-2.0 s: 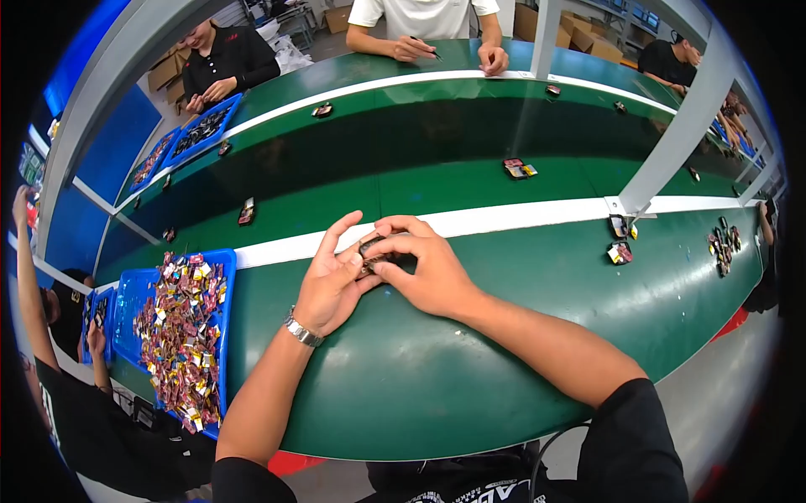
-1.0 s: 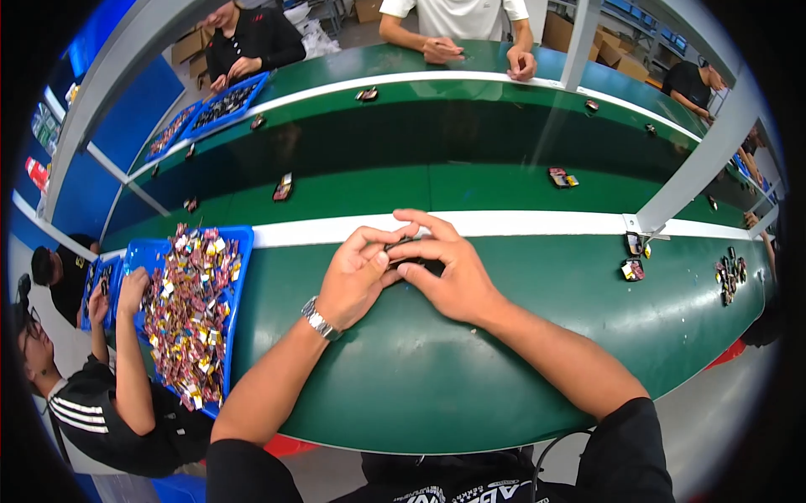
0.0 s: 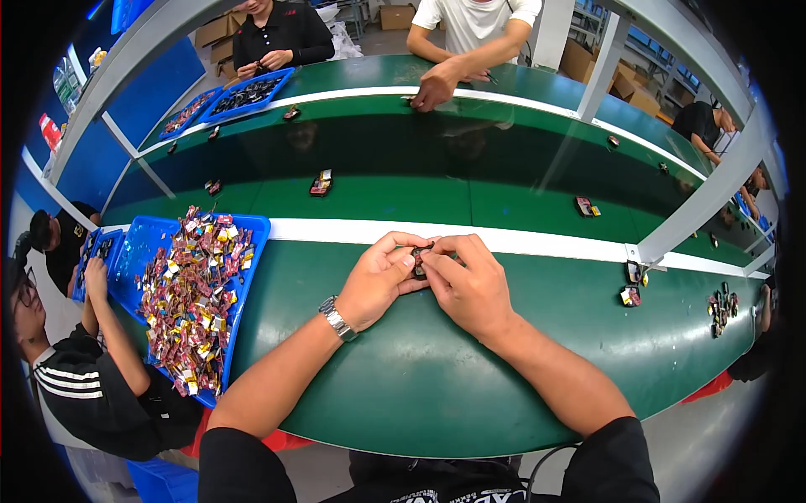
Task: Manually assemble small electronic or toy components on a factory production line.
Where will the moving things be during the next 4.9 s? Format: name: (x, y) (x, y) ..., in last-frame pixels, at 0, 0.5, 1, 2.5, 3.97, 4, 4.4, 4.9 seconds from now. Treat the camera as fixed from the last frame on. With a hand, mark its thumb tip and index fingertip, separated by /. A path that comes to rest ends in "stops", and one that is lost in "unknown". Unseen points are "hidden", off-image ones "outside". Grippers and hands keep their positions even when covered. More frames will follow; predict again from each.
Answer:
black plastic casing with red circuit board: (421, 262) (421, 257) (457, 203) (532, 211) stops
black plastic casing with red circuit board: (321, 184) (321, 184) (321, 184) (430, 263) (435, 269) stops
left hand: (414, 257)/(423, 243) (412, 250)/(421, 235) (350, 198)/(322, 187) (430, 259)/(439, 237) (426, 269)/(439, 250) (425, 268)/(439, 250) (423, 266)/(436, 248) (418, 266)/(431, 246)
right hand: (433, 265)/(430, 258) (423, 274)/(423, 245) (448, 215)/(457, 192) (443, 259)/(440, 244) (441, 280)/(439, 274) (441, 278)/(439, 273) (440, 273)/(440, 268) (437, 276)/(434, 265)

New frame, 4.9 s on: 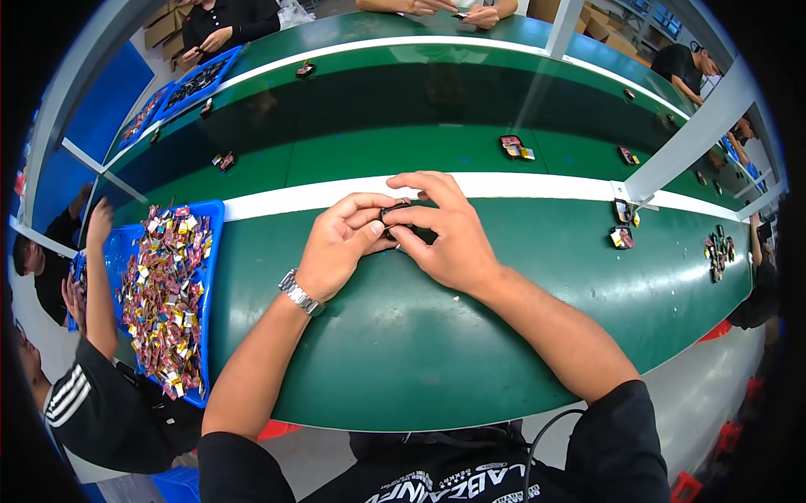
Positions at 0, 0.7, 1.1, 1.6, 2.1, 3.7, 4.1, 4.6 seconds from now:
black plastic casing with red circuit board: (394, 220) (389, 214) (393, 213) (393, 217) (398, 219) (477, 143) stops
black plastic casing with red circuit board: (225, 161) (225, 161) (225, 161) (225, 161) (225, 161) (355, 252) (367, 250) (373, 250)
right hand: (400, 231)/(394, 220) (398, 224)/(391, 220) (401, 216)/(399, 208) (397, 220)/(398, 209) (405, 208)/(403, 197) (405, 237)/(393, 216) (412, 237)/(396, 223) (413, 247)/(407, 238)

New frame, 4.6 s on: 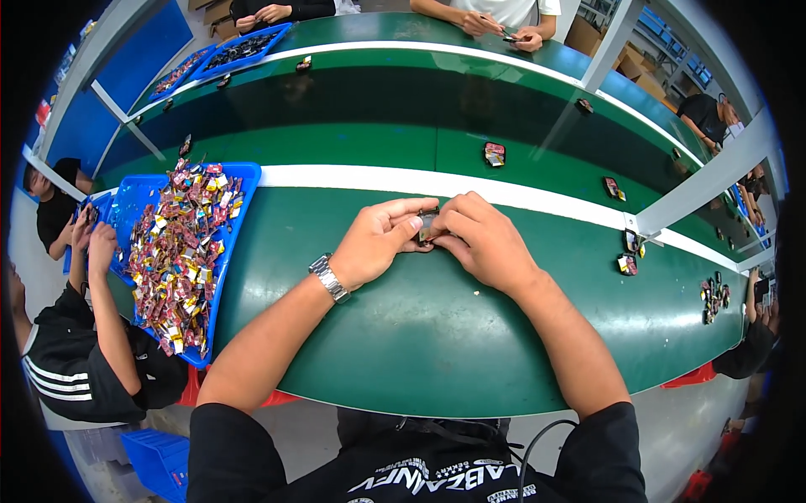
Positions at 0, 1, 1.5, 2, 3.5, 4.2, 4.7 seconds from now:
right hand: (443, 240)/(440, 231) (430, 241)/(428, 232) (427, 238)/(423, 225) (427, 237)/(423, 222) (440, 227)/(438, 217) (431, 227)/(432, 212) (436, 224)/(437, 209)

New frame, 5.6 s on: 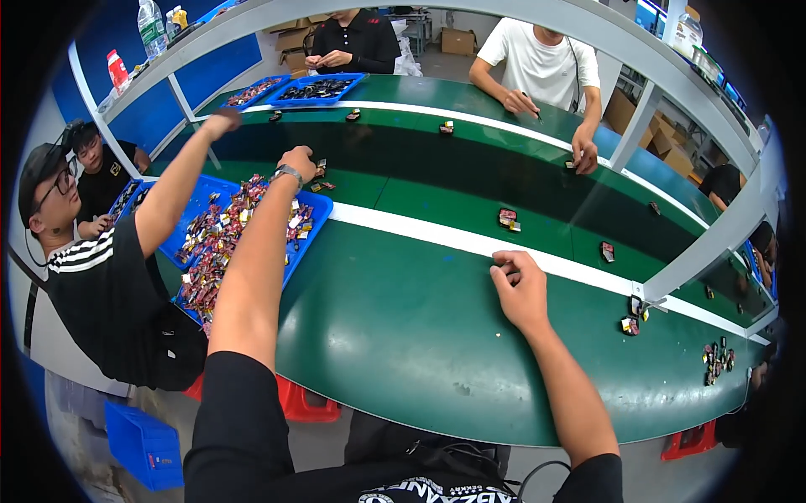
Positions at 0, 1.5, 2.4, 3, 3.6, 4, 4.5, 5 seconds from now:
black plastic casing with red circuit board: (320, 169) (345, 167) (479, 273) (485, 267) stops
left hand: (314, 161)/(310, 154) (345, 180)/(333, 172) (434, 261)/(439, 248) (437, 254)/(442, 236) (457, 261)/(468, 252) (460, 263)/(472, 254) (463, 272)/(473, 253) (459, 271)/(470, 253)
right hand: (497, 269)/(497, 259) (501, 272)/(497, 267) (453, 256)/(455, 243) (446, 268)/(450, 264) (471, 281)/(471, 267) (475, 278)/(476, 271) (473, 275)/(476, 273) (470, 281)/(471, 274)

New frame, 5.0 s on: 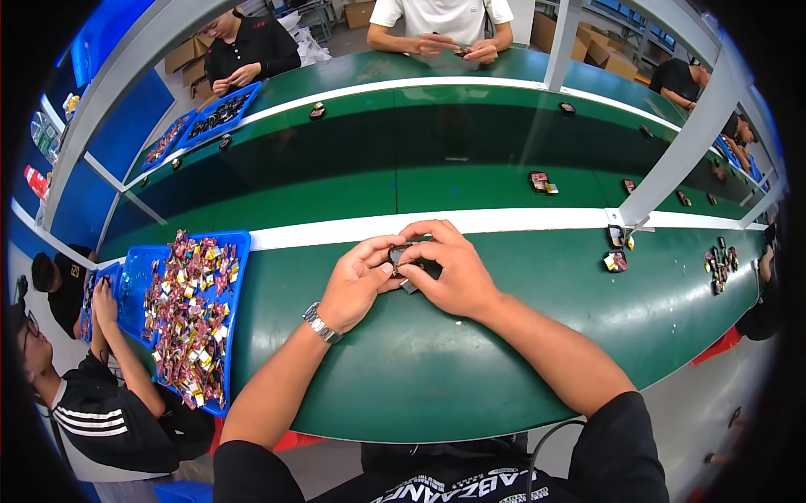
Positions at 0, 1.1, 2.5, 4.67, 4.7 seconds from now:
black plastic casing with red circuit board: (402, 260) (401, 259) (394, 258) (472, 175) (472, 175)
left hand: (393, 265)/(401, 239) (388, 261)/(398, 242) (388, 258)/(397, 238) (413, 263)/(421, 253) (413, 265)/(423, 256)
right hand: (408, 272)/(407, 265) (405, 271)/(400, 261) (408, 259)/(406, 251) (441, 208)/(446, 207) (437, 232)/(442, 233)

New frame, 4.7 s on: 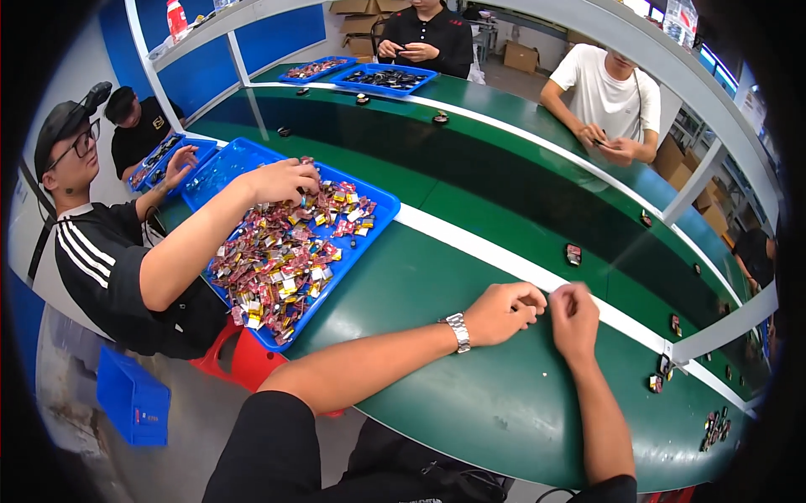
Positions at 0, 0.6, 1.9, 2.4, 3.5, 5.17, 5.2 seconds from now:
black plastic casing with grey insert: (664, 366) (664, 366) hidden (650, 346) (532, 310) stops
left hand: (532, 311)/(540, 308) (533, 319)/(535, 321) (528, 338)/(504, 333) (524, 338)/(502, 333) (527, 303)/(539, 296) (522, 304)/(523, 300) (522, 304)/(523, 300)
right hand: (556, 294)/(559, 298) (542, 308)/(562, 322) (665, 341)/(670, 346) (646, 355)/(658, 344) (535, 329)/(538, 319) (534, 317)/(531, 312) (534, 317)/(531, 312)

